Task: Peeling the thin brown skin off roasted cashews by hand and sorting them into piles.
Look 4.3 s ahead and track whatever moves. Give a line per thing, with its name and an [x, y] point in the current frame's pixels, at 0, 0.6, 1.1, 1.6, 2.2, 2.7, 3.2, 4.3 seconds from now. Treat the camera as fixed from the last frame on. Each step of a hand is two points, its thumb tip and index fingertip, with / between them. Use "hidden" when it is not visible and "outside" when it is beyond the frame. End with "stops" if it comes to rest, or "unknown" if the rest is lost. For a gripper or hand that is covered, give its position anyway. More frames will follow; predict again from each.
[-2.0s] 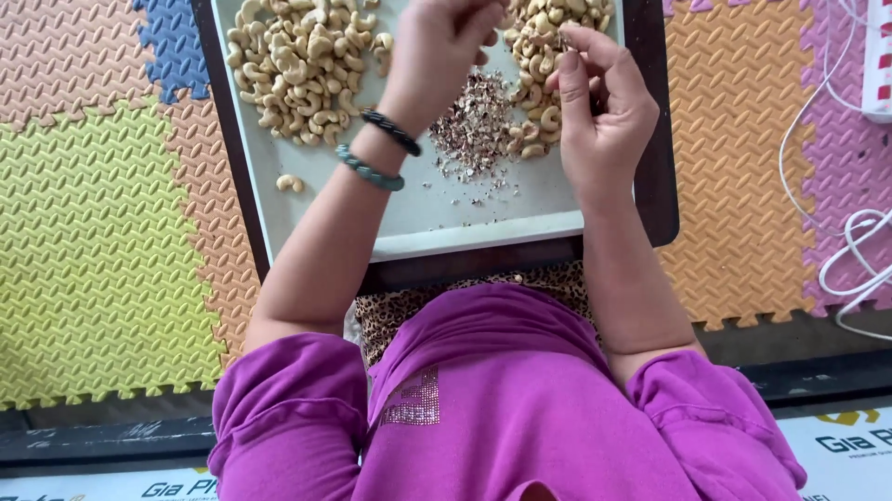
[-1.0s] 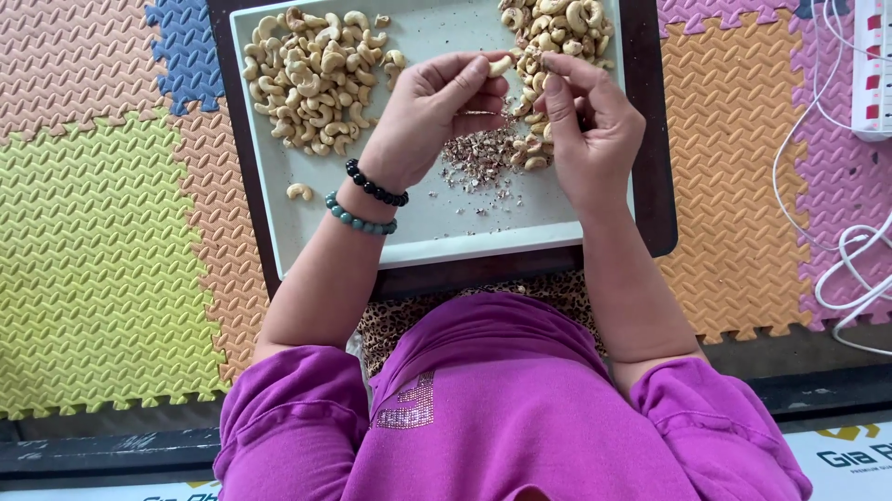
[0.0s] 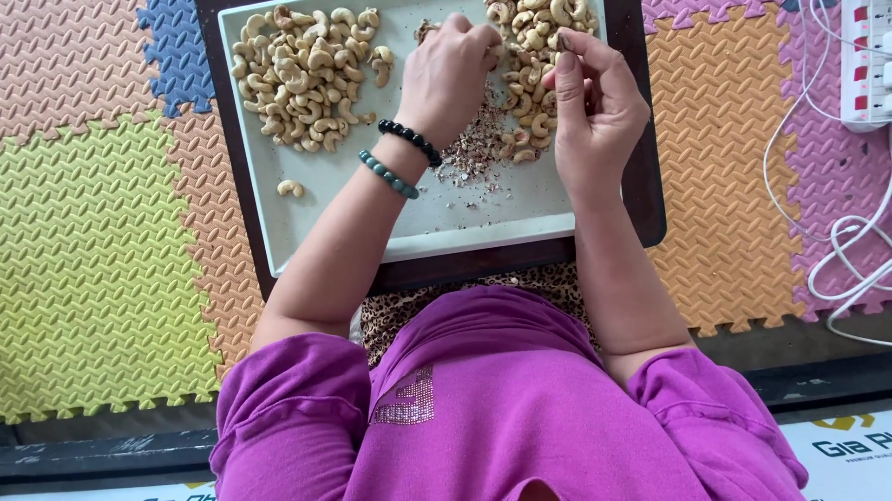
small dark-handled peeling knife: [590, 95] [553, 110] [555, 110] [560, 115] [558, 114] [558, 113] [546, 122] [545, 123]
cashew: [496, 52] [502, 66] [511, 70] [496, 75] stops
left hand: [492, 51]/[488, 41] [487, 80]/[499, 47] [492, 88]/[502, 58] [496, 95]/[494, 66] [494, 97]/[490, 62] [492, 99]/[493, 69] [490, 97]/[493, 76] [486, 98]/[488, 58]
right hand: [558, 62]/[561, 38] [510, 95]/[518, 50] [508, 98]/[517, 56] [513, 90]/[509, 61] [508, 87]/[507, 62] [503, 92]/[498, 68] [505, 93]/[504, 68] [502, 107]/[502, 83]

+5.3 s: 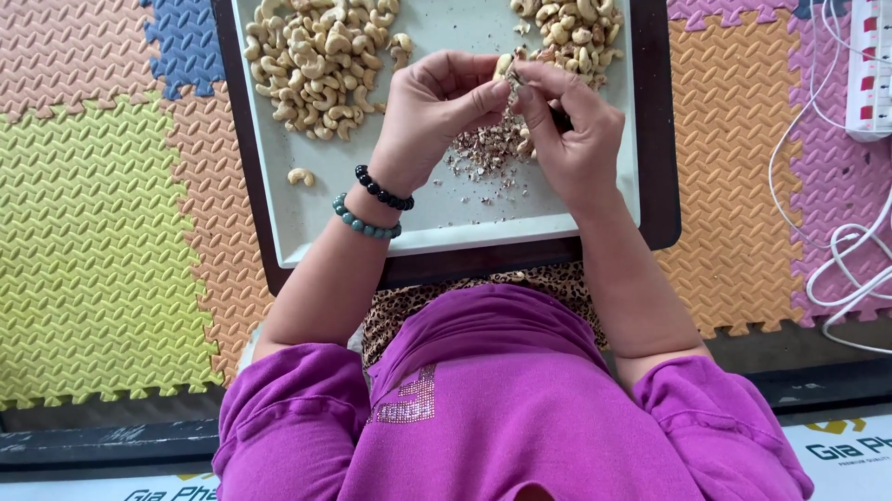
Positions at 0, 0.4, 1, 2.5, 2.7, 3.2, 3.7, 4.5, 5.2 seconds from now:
small dark-handled peeling knife: [560, 118] [557, 126] [561, 116] [552, 121] [552, 120] [550, 119] [561, 117] [594, 101] [583, 100]
left hand: [497, 94]/[498, 68] [503, 107]/[501, 70] [501, 91]/[502, 64] [504, 108]/[506, 59] [506, 107]/[506, 58] [503, 106]/[505, 62] [488, 88]/[503, 61] [358, 24]/[361, 36] [513, 50]/[523, 20]
right hand: [513, 97]/[521, 67] [509, 109]/[521, 70] [520, 88]/[519, 63] [508, 100]/[510, 70] [507, 103]/[512, 73] [506, 99]/[513, 75] [520, 87]/[518, 64] [561, 68]/[566, 46] [543, 76]/[554, 42]

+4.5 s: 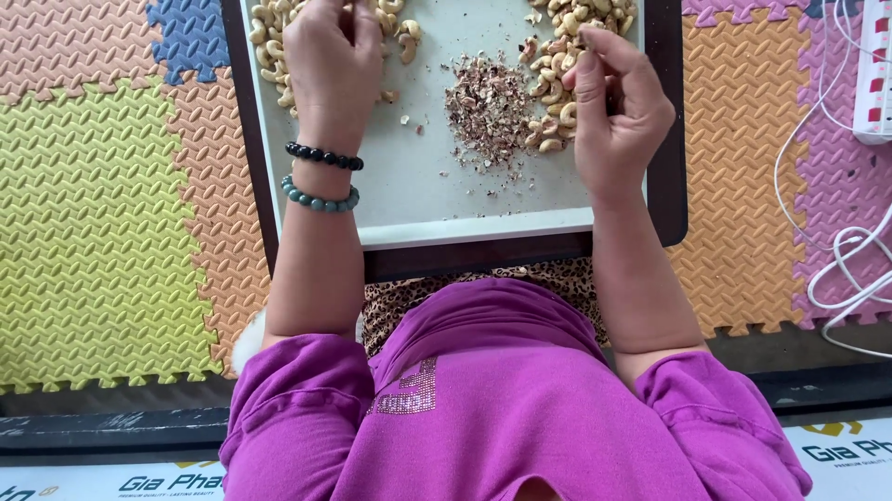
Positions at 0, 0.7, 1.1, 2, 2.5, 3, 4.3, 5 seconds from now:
small dark-handled peeling knife: [610, 95] [599, 93] [582, 99] [571, 95] [576, 104] stops
cashew: hidden [534, 33] [535, 56] [513, 32] [521, 44] [522, 54] [533, 45] [527, 43]
left hand: [370, 8]/[373, 21] [529, 40]/[540, 9] [525, 78]/[529, 47] [507, 56]/[510, 15] [515, 68]/[519, 23] [520, 77]/[528, 44] [521, 69]/[537, 41] [523, 72]/[537, 26]
right hand: [578, 60]/[584, 37] [559, 67]/[572, 32] [540, 74]/[548, 37] [530, 74]/[537, 40] [532, 83]/[540, 46] [528, 83]/[536, 66] [532, 71]/[532, 51] [534, 77]/[539, 44]

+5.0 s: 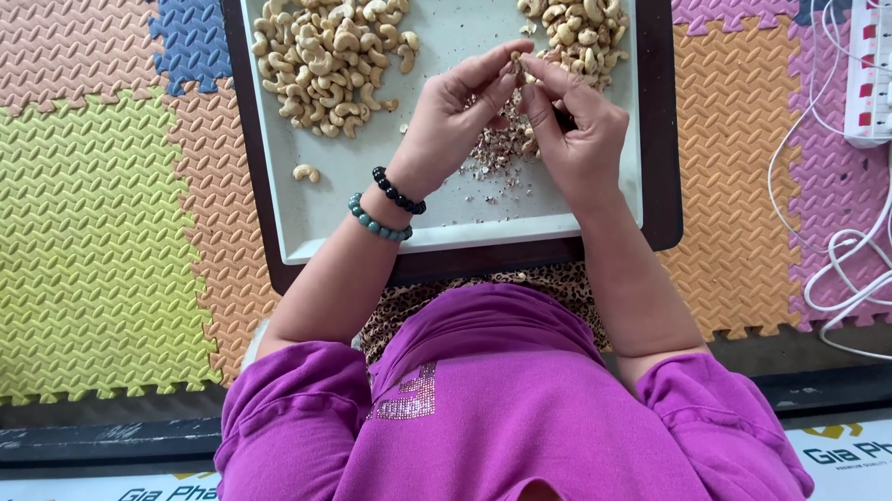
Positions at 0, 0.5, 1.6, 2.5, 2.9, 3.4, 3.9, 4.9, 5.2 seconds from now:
cashew: [516, 63] [517, 73] [513, 84] [505, 88] [503, 90] [505, 95] [505, 86] [506, 72] [504, 73]
left hand: [513, 90]/[525, 47] [514, 100]/[531, 66] [505, 100]/[516, 65] [495, 102]/[508, 74] [491, 100]/[508, 76] [491, 104]/[510, 82] [491, 96]/[512, 72] [501, 92]/[505, 62] [504, 94]/[504, 60]
right hand: [524, 95]/[528, 65] [522, 97]/[526, 76] [521, 103]/[530, 70] [517, 102]/[517, 75] [518, 103]/[518, 76] [517, 105]/[517, 81] [517, 105]/[520, 78] [525, 94]/[527, 68] [521, 98]/[523, 67]

